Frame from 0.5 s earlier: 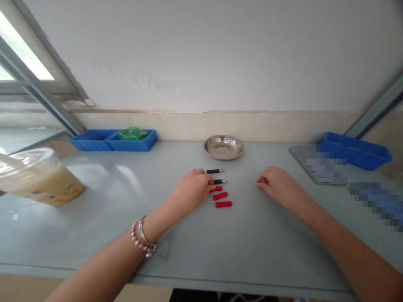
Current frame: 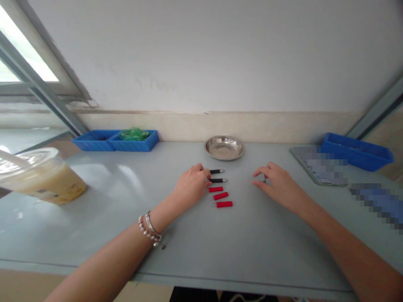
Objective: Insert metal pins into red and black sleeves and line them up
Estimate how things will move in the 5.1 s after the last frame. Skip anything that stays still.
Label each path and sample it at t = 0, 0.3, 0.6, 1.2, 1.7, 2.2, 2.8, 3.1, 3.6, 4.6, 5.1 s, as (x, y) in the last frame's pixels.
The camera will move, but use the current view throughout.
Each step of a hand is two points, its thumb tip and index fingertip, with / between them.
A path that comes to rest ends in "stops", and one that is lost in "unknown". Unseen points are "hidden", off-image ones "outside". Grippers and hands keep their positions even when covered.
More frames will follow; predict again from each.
black pen sleeve: (216, 180) (229, 178) (232, 181) (233, 182) (233, 181) (233, 181) (214, 182) (214, 185) (214, 185) hidden hidden
black pen sleeve: (215, 171) (215, 171) (215, 171) (215, 171) (215, 171) (215, 171) (215, 171) (215, 171) (214, 170) (231, 179) (232, 180)
small metal pen tip: (225, 180) (239, 178) hidden hidden hidden (244, 179) (259, 183) (259, 184) hidden hidden hidden
left hand: (210, 181)/(209, 180) (219, 180)/(221, 176) (223, 183)/(224, 181) (223, 184)/(224, 181) (224, 183)/(224, 180) (222, 183)/(224, 181) (206, 183)/(206, 182) (205, 173)/(206, 168) (211, 172)/(210, 170) (224, 182)/(224, 180) (226, 184)/(226, 182)
right hand: (253, 181)/(254, 177) (241, 180)/(242, 190) (242, 178)/(246, 194) (242, 179)/(245, 189) (242, 178)/(243, 189) (243, 183)/(244, 185) (260, 185)/(269, 192) (262, 193)/(272, 198) (250, 181)/(260, 191) (246, 179)/(250, 191) (245, 180)/(251, 191)

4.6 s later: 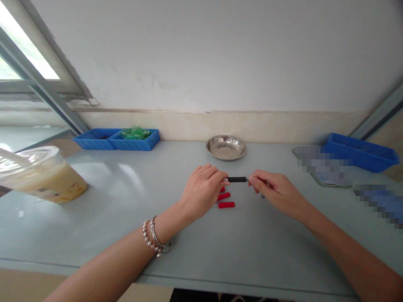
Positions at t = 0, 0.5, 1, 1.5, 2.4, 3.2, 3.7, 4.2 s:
left hand: (227, 182)/(226, 180) (229, 184)/(228, 182) (227, 185)/(227, 185) (229, 185)/(227, 184) (228, 189)/(228, 189) (227, 186)/(230, 184) (229, 182)/(231, 180) (228, 182)/(230, 179)

